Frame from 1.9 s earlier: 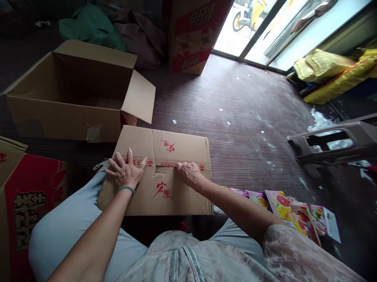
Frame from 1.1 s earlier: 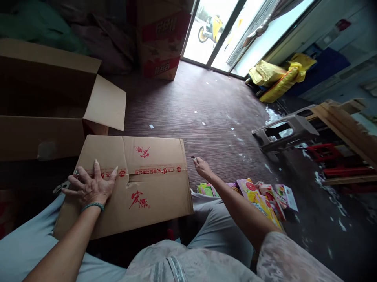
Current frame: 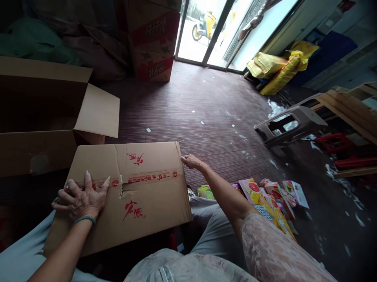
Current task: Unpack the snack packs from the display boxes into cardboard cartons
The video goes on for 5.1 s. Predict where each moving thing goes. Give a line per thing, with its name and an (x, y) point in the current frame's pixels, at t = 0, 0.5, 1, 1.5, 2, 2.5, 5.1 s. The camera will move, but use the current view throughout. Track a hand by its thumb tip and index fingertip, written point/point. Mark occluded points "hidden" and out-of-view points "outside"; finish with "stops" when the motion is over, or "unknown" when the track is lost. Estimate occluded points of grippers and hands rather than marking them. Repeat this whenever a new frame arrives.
brown carton with red printed tape: (125, 191) (125, 192) (125, 190) (130, 195) (139, 201) (137, 204) (127, 196)
small box cutter: (183, 157) (194, 197) (187, 176) (194, 191) (203, 198) hidden (121, 188)
left hand: (106, 179)/(89, 174) (107, 179)/(88, 174) (105, 180)/(86, 174) (143, 183)/(141, 186) (141, 195)/(130, 204) (80, 201)/(69, 207) (81, 207)/(81, 210)
right hand: (180, 159)/(185, 165) (193, 195)/(199, 202) (178, 179)/(183, 184) (182, 194)/(181, 189) (189, 202)/(187, 196) (198, 231)/(202, 231) (118, 193)/(128, 187)

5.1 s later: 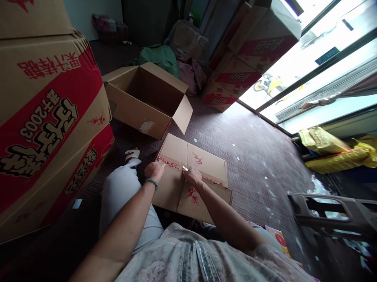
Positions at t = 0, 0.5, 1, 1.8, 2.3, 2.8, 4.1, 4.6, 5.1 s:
brown carton with red printed tape: (190, 177) (191, 177) (192, 181) (192, 178) (192, 180) (195, 181) (191, 176) (210, 167) (204, 165)
small box cutter: (185, 169) (187, 169) (171, 151) (167, 150) (167, 160) (168, 166) (220, 159) (240, 178) (206, 201)
left hand: (165, 165)/(159, 167) (167, 166)/(160, 166) (167, 168)/(156, 171) (166, 171)/(163, 176) (165, 173)/(157, 176) (165, 173)/(161, 175) unknown
right hand: (184, 171)/(188, 172) (185, 171)/(188, 171) (162, 156)/(170, 155) (159, 157)/(167, 155) (163, 163)/(165, 164) (166, 166)/(165, 167) (223, 161)/(221, 158) (242, 178)/(240, 180) (202, 198)/(202, 204)

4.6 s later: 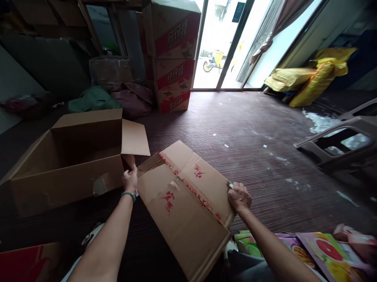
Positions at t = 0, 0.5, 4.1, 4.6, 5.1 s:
brown carton with red printed tape: (186, 200) (172, 208) (172, 262) (174, 238) (174, 219)
small box cutter: (231, 186) (200, 267) outside (184, 276) (180, 276)
left hand: (135, 164)/(129, 170) (127, 219)/(123, 215) (72, 266)/(87, 263) (111, 253)/(109, 263) unknown
right hand: (232, 186)/(232, 187) (192, 266)/(197, 277) outside outside/(183, 279) (183, 264)/(184, 264)

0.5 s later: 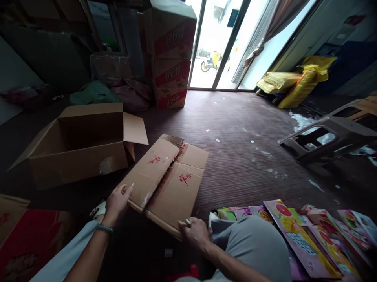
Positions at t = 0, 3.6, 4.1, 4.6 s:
brown carton with red printed tape: (168, 182) (166, 213) (169, 203) (169, 193)
small box cutter: (188, 222) (180, 256) (176, 227) (173, 232)
left hand: (132, 187)/(128, 186) (93, 214)/(101, 217) (120, 211)/(117, 221) unknown
right hand: (182, 221)/(185, 229) (179, 270)/(183, 262) (182, 252)/(175, 229) (176, 224)/(176, 224)

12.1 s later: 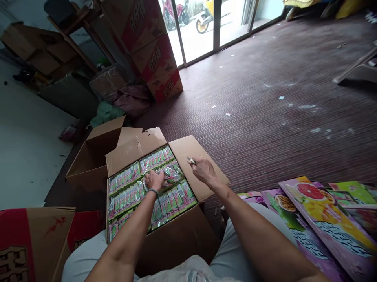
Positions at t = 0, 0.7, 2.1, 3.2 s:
small box cutter: (191, 161) (188, 163) (161, 196) (125, 214)
green and pink snack display box: (165, 177) (166, 176) (147, 210) (147, 208)
left hand: (159, 171)/(155, 170) (166, 168)/(164, 172) (143, 222)/(134, 204) (145, 220)/(131, 203)
right hand: (190, 162)/(191, 165) (186, 163)/(188, 168) (164, 201)/(161, 190) (131, 220)/(134, 218)

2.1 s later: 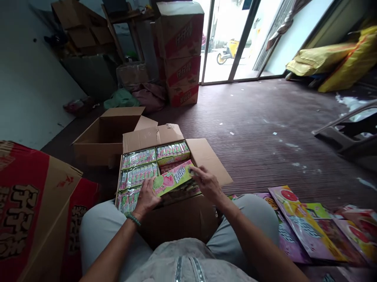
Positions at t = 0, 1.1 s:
small box cutter: (191, 170) (152, 180)
right hand: (194, 174)/(190, 166) (159, 185)/(158, 185)

